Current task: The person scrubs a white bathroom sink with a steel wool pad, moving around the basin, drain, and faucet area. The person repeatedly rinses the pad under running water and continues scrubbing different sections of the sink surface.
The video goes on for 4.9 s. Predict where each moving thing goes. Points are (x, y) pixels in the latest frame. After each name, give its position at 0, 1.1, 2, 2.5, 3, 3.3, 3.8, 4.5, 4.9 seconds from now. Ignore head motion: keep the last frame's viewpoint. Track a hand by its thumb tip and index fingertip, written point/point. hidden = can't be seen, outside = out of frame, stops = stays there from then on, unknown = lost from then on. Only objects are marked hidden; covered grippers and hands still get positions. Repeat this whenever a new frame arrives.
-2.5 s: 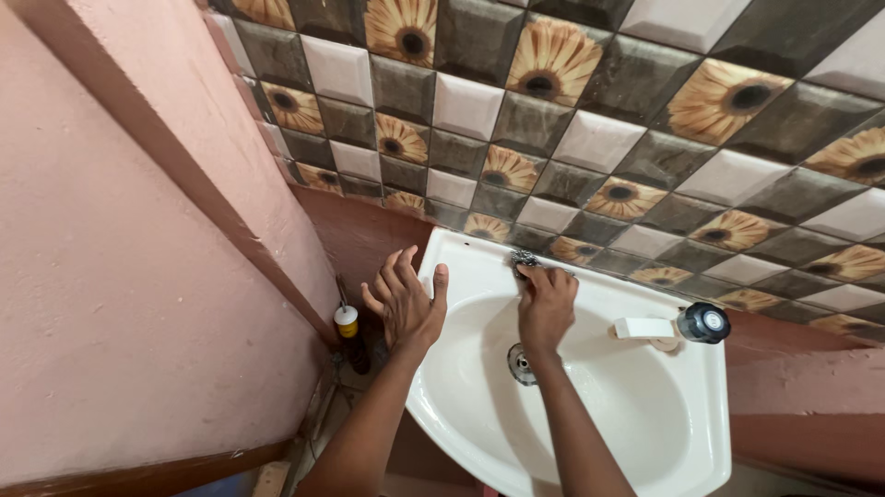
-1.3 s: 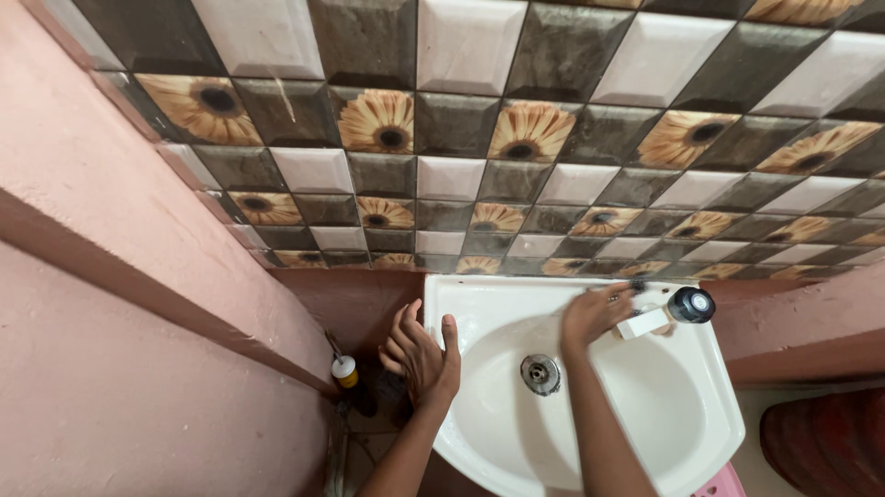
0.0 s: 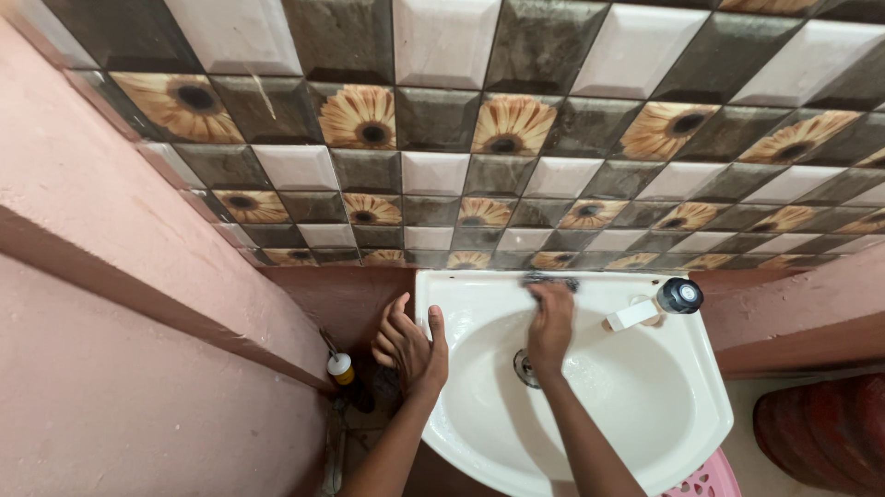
steel wool pad: (550, 283) (476, 280) (435, 322) (428, 355) (482, 279) (506, 282) (630, 281) (554, 284) (473, 300)
left hand: (436, 309)/(402, 295) (429, 306)/(399, 295) (339, 352)/(331, 337) (365, 354)/(346, 334) (417, 328)/(388, 313) (428, 330)/(395, 314) (426, 327)/(394, 311) (424, 328)/(394, 313) (414, 331)/(390, 314)
right hand: (547, 304)/(539, 288) (470, 301)/(462, 282) (440, 354)/(420, 334) (439, 382)/(420, 365) (479, 300)/(470, 284) (494, 302)/(500, 281) (587, 271)/(621, 276) (523, 301)/(545, 278) (483, 319)/(470, 304)

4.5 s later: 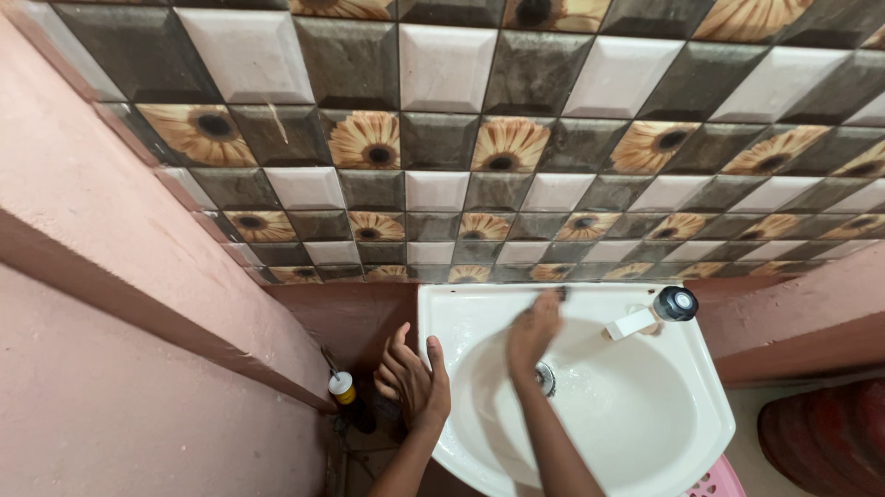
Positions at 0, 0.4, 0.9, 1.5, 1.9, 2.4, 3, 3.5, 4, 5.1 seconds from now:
steel wool pad: (559, 294) (480, 311) (445, 295) (439, 292) (443, 423) (616, 491) (669, 469) (694, 425) (494, 468) (517, 479)
left hand: (434, 339)/(403, 325) (424, 342)/(399, 326) (401, 345)/(391, 332) (371, 376)/(361, 361) (378, 397)/(361, 376) (488, 408)/(454, 374) (493, 404)/(457, 371) (491, 407)/(455, 371) (397, 419)/(367, 388) (490, 410)/(467, 371)
right hand: (528, 311)/(549, 288) (490, 329)/(477, 315) (447, 310)/(436, 296) (444, 310)/(432, 295) (453, 438)/(438, 422) outside (684, 490)/(659, 479) (721, 446)/(699, 437) (506, 494)/(490, 475) outside/(517, 491)

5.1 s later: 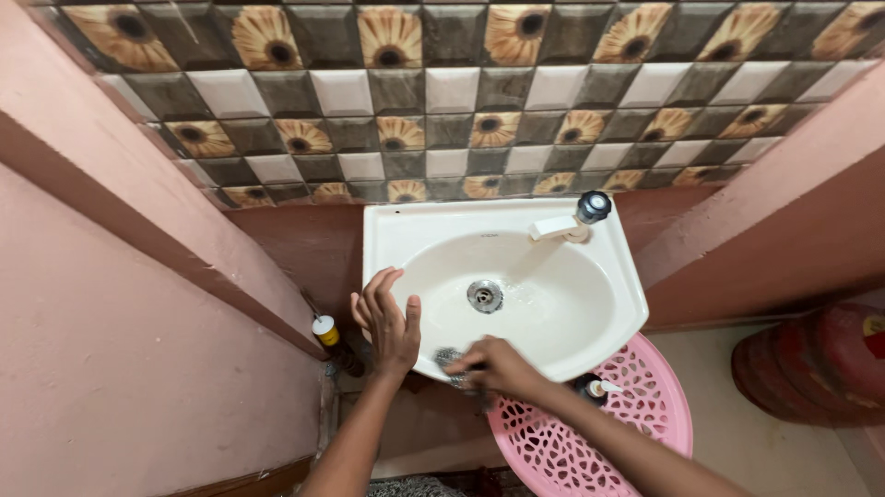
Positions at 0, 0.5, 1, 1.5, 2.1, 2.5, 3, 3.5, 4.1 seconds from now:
steel wool pad: (454, 366) (509, 366) (571, 342) (588, 329) (600, 266) (607, 227) (604, 275) (481, 362) (503, 249)
left hand: (415, 297)/(399, 271) (436, 303)/(413, 279) (435, 302)/(409, 280) (441, 302)/(411, 279) (569, 237)/(542, 206) (570, 237)/(542, 207) (556, 241)/(531, 209) (420, 274)/(410, 243) (392, 272)/(364, 245)
right hand: (468, 383)/(454, 375) (526, 388)/(506, 376) (586, 357)/(566, 349) (600, 349)/(588, 334) (583, 229)/(580, 218) (583, 241)/(576, 234) (606, 298)/(593, 278) (486, 362)/(477, 362) (484, 231)/(524, 245)

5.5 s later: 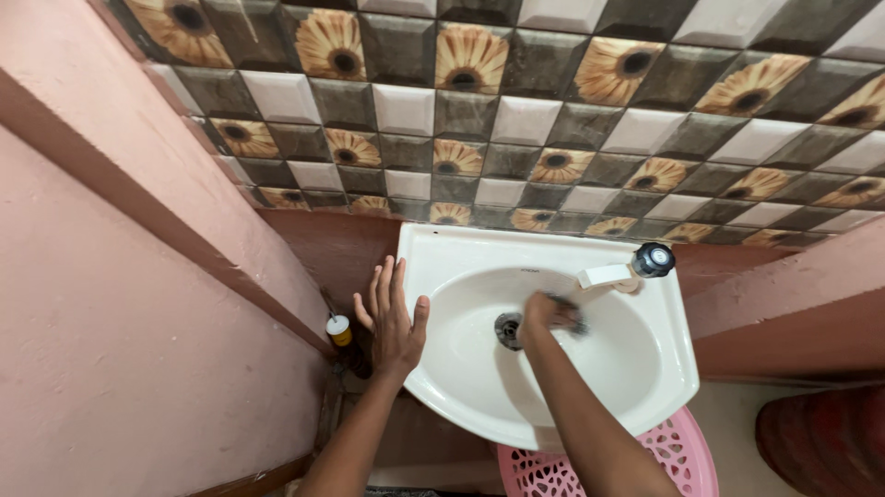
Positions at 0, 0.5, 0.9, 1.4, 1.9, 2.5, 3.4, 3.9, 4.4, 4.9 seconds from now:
steel wool pad: (568, 315) (466, 388) (560, 340) (471, 395) (510, 322) (459, 378) (539, 408) (482, 323) (583, 391) (476, 283)
right hand: (536, 297)/(523, 308) (465, 383)/(467, 389) (571, 345)/(564, 334) (476, 393)/(472, 394) (513, 324)/(503, 306) (483, 385)/(471, 369) (544, 407)/(537, 406) (479, 320)/(476, 314) (589, 401)/(587, 397) (499, 306)/(481, 299)

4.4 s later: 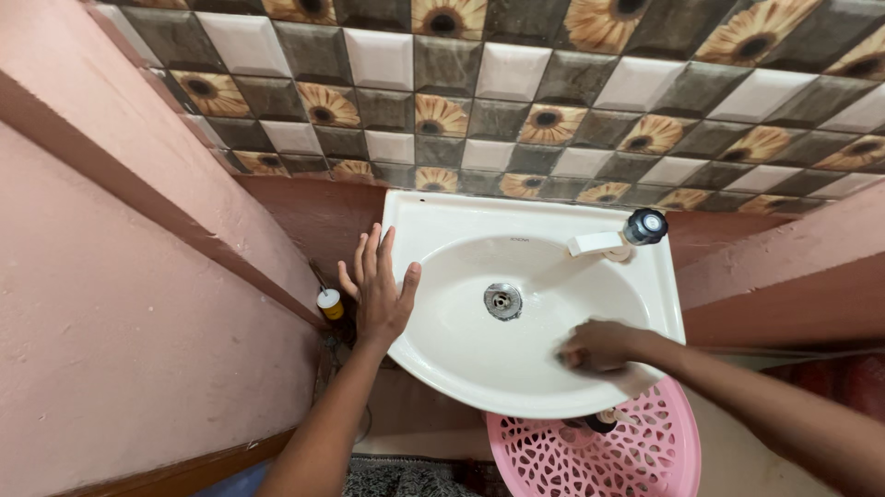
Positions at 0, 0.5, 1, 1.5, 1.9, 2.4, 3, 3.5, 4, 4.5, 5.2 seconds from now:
steel wool pad: (571, 359) (464, 253) (590, 357) (424, 273) (419, 208) (607, 237) (562, 225) (436, 224) (403, 213) (396, 247) (422, 205)
left hand: (418, 265)/(391, 231) (416, 264)/(387, 228) (416, 266)/(392, 230) (405, 272)/(361, 232) (405, 272)/(366, 234) (404, 272)/(370, 234) (408, 271)/(375, 234) (403, 271)/(371, 233) (398, 268)/(367, 232) (364, 259)/(346, 231) (396, 244)/(364, 216)
right hand: (577, 368)/(575, 364) (487, 276)/(469, 269) (595, 365)/(596, 364) (416, 278)/(422, 260) (419, 232)/(413, 209) (567, 215)/(589, 213) (557, 226)/(587, 218) (443, 245)/(426, 225) (409, 229)/(397, 213) (405, 261)/(392, 243) (428, 219)/(418, 201)

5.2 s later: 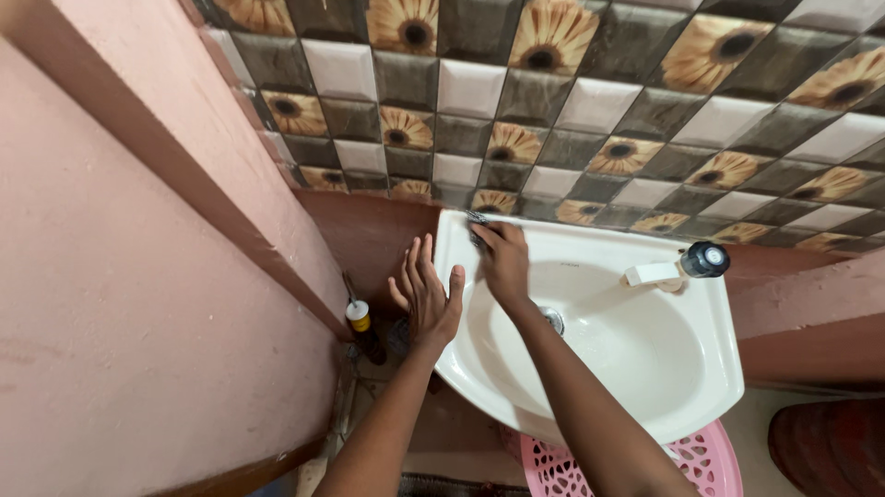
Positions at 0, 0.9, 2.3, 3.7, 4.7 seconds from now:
steel wool pad: (478, 228) (470, 233) (438, 215) (459, 226) (623, 247)
left hand: (460, 267)/(425, 236) (453, 265)/(420, 235) (432, 262)/(396, 236) (446, 262)/(406, 239) (458, 263)/(415, 240)
right hand: (483, 243)/(475, 224) (484, 248)/(470, 230) (445, 229)/(435, 215) (465, 238)/(457, 226) (610, 263)/(620, 247)

